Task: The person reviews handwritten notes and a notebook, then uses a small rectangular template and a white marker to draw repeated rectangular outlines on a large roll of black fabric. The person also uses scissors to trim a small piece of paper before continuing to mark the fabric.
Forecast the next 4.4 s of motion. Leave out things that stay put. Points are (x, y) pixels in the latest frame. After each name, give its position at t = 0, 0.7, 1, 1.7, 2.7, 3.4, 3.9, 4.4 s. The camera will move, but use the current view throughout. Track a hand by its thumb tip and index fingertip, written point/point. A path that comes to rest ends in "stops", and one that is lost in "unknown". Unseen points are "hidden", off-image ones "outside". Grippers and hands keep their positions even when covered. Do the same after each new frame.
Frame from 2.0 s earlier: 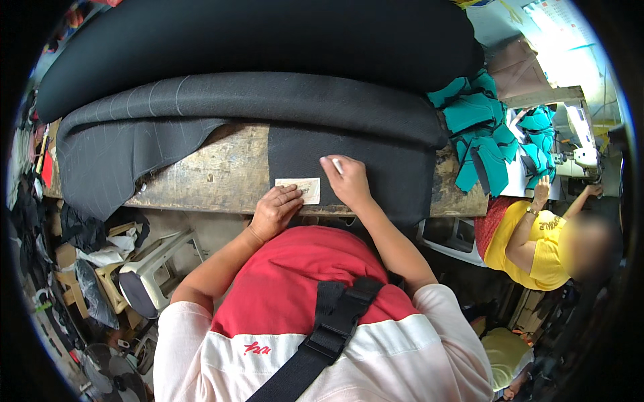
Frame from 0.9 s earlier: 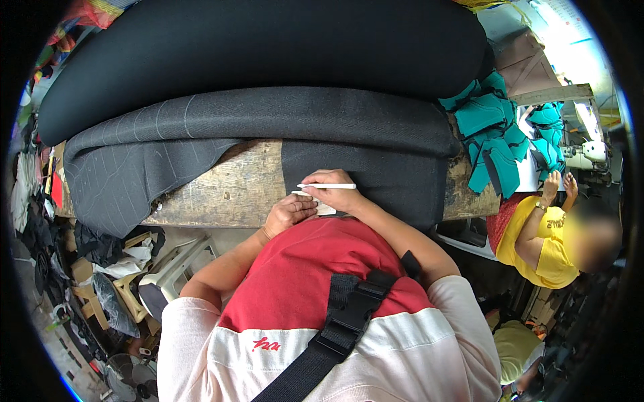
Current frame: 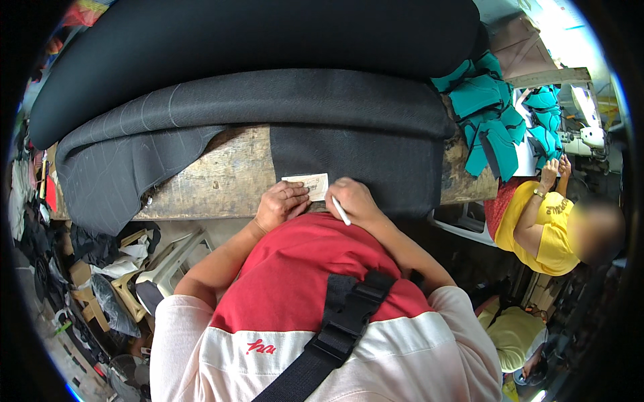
small rectangular cardboard template: (305, 188) (311, 186) (310, 163) (299, 165) (298, 163) (296, 140) stops
white marker pen: (340, 210) (340, 167) (334, 169) (325, 147) (327, 173) (336, 146) (321, 122) (334, 123)
left hand: (305, 203)/(306, 196) (291, 192)/(277, 167) (298, 198)/(285, 177) (314, 202)/(312, 175) (311, 206)/(313, 196) (315, 171)/(305, 144) stops
right hand: (327, 199)/(329, 196) (319, 177)/(322, 158) (323, 180)/(320, 156) (304, 149)/(302, 142) (314, 172)/(309, 154) (310, 143)/(306, 128) (299, 123)/(302, 124) (310, 122)/(312, 122)

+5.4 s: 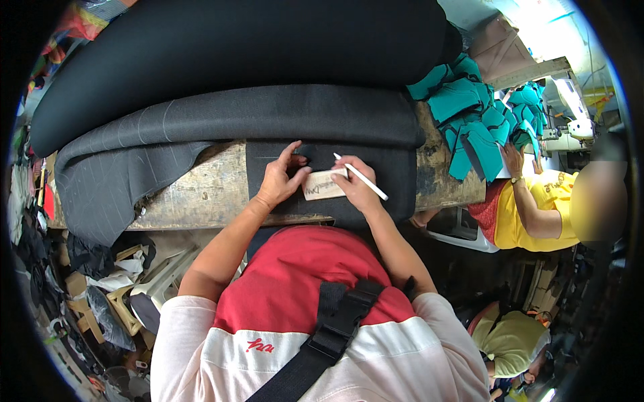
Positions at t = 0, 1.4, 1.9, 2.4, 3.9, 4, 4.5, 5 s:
small rectangular cardboard template: (325, 184) (322, 198) (322, 195) (321, 169) (319, 172) (319, 174) (319, 152) (317, 152)
white marker pen: (360, 177) (365, 196) (354, 207) (345, 177) (355, 188) (347, 187) (345, 169) (354, 136)
left hand: (306, 168)/(299, 143) (308, 214)/(308, 199) (308, 212)/(311, 193) (305, 193)/(297, 167) (313, 188)/(316, 176) (310, 191)/(310, 172) (310, 203)/(311, 193) (320, 191)/(316, 163)
right hand: (331, 175)/(334, 163) (343, 187)/(348, 189) (335, 203)/(338, 188) (331, 182)/(331, 159) (337, 184)/(340, 179) (335, 185)/(335, 173) (327, 163)/(328, 143) (328, 134)/(326, 132)

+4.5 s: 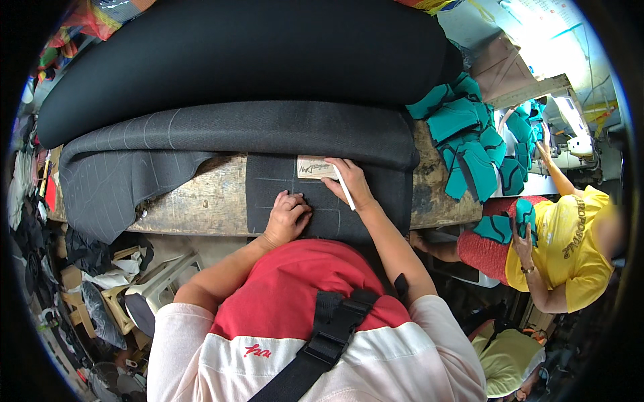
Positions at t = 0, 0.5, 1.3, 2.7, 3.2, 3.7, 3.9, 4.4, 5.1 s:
small rectangular cardboard template: (318, 168) (316, 168) (316, 170) (369, 184) (364, 194) (357, 197) (351, 200) stops
white marker pen: (343, 186) (353, 154) (346, 187) (398, 183) (374, 204) (366, 211) (365, 214) (373, 210) (391, 190)
partly rolled dark grey fabric with white outlines: (240, 150) (240, 150) (240, 150) (265, 138) (269, 136) (266, 135) (266, 136) stops
left hand: (308, 217)/(309, 208) (318, 206)/(316, 178) (316, 206)/(315, 178) (290, 103)/(319, 110) (350, 177)/(351, 147) (344, 161)/(342, 135) (340, 164)/(340, 145) (340, 219)/(354, 208) (344, 218)/(354, 206)
right hand: (326, 179)/(328, 159) (328, 150)/(327, 148) (335, 181)/(339, 178) (378, 169)/(379, 168) (356, 199)/(367, 186) (357, 216)/(359, 193) (358, 217)/(357, 195) (364, 208)/(362, 191) (370, 188)/(373, 187)

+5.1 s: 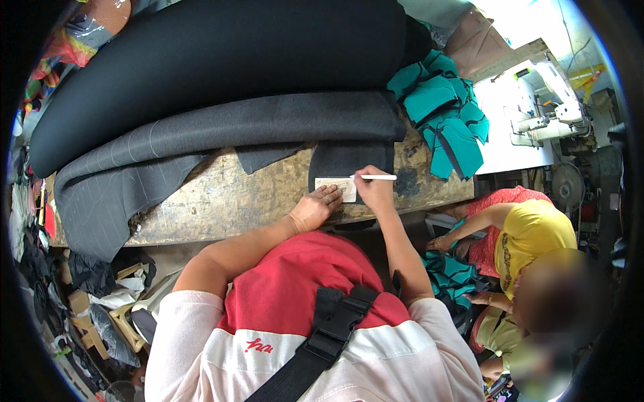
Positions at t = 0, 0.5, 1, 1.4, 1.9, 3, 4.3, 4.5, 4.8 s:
small rectangular cardboard template: (335, 190) (336, 190) (335, 190) (340, 201) (337, 186) (336, 185) (345, 198) (346, 175) (342, 174)
white marker pen: (374, 177) (384, 202) (381, 204) (373, 207) (371, 181) (381, 171) (372, 199) (379, 174) (371, 173)
left hand: (330, 210)/(339, 197) (330, 209)/(339, 198) (328, 209)/(340, 199) (319, 207)/(315, 202) (321, 221)/(323, 210) (331, 204)/(339, 191) (323, 237)/(328, 221) (323, 238)/(324, 226) (340, 221)/(346, 192)
right hand: (352, 177)/(356, 175) (359, 191)/(361, 191) (357, 203)/(358, 199) (354, 199)/(359, 190) (350, 177)/(353, 170) (360, 164)/(358, 161) (358, 190)/(361, 182) (363, 167)/(365, 160) (357, 164)/(358, 158)

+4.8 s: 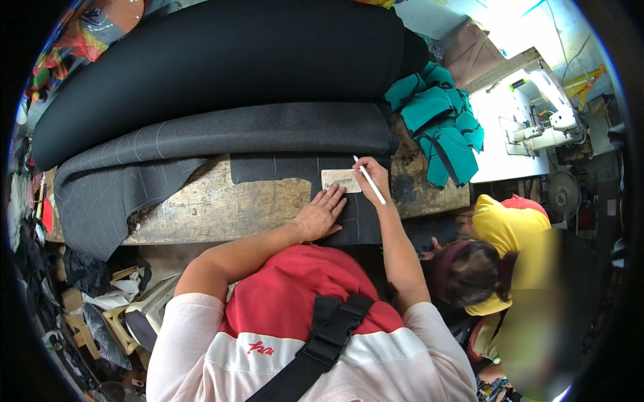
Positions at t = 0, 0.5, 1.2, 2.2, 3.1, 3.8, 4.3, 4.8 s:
small rectangular cardboard template: (341, 181) (343, 179) (342, 179) (343, 162) (342, 155) stops
white marker pen: (369, 180) (373, 176) (354, 162) (379, 163) (372, 148) (338, 150) (374, 135) (376, 149)
left hand: (338, 226)/(344, 198) (339, 228)/(345, 197) (345, 223)/(345, 191) (300, 135)/(315, 119) (358, 189)/(350, 163) (360, 191)/(351, 169) (359, 189)/(350, 164) (346, 175)/(344, 162)
right hand: (356, 172)/(356, 165) (359, 165)/(357, 160) (341, 163)/(344, 163) (358, 161)/(361, 153) (352, 147)/(351, 149) (327, 159)/(327, 156) (355, 141)/(358, 140) (358, 160)/(360, 158)

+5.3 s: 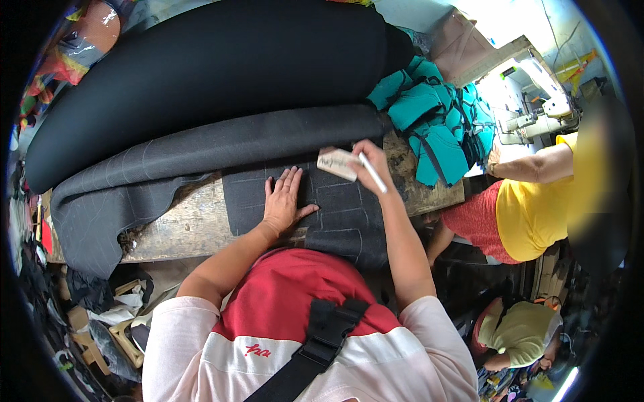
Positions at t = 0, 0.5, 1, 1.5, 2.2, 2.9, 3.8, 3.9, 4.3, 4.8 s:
small rectangular cardboard template: (338, 164) (339, 173) (336, 173) (337, 172) (337, 171) (314, 159) (313, 138) (315, 154) (294, 124) (291, 128)
white marker pen: (372, 172) (375, 169) (374, 160) (323, 159) (372, 150) (365, 194) (375, 215) (371, 210) (362, 220) (371, 196)
partly rolled dark grey fabric with white outlines: (231, 166) (231, 168) (231, 168) (231, 168) (231, 168) (232, 162) (233, 153) (233, 157) (231, 150) (227, 156)
left hand: (316, 208)/(297, 167) (315, 209)/(305, 175) (337, 213)/(339, 188) (353, 225)/(343, 190) (343, 211)/(340, 183) (316, 172)/(298, 166) (311, 150)/(291, 136) (316, 166)/(298, 156) (294, 127)/(279, 139) (290, 132)/(277, 142)
right hand: (350, 163)/(354, 155) (347, 168)/(353, 157) (354, 161)/(355, 158) (314, 176)/(316, 172) (350, 152)/(355, 154) (362, 177)/(364, 170) (371, 210)/(371, 198) (369, 204)/(368, 192) (360, 215)/(359, 205) (370, 192)/(367, 182)

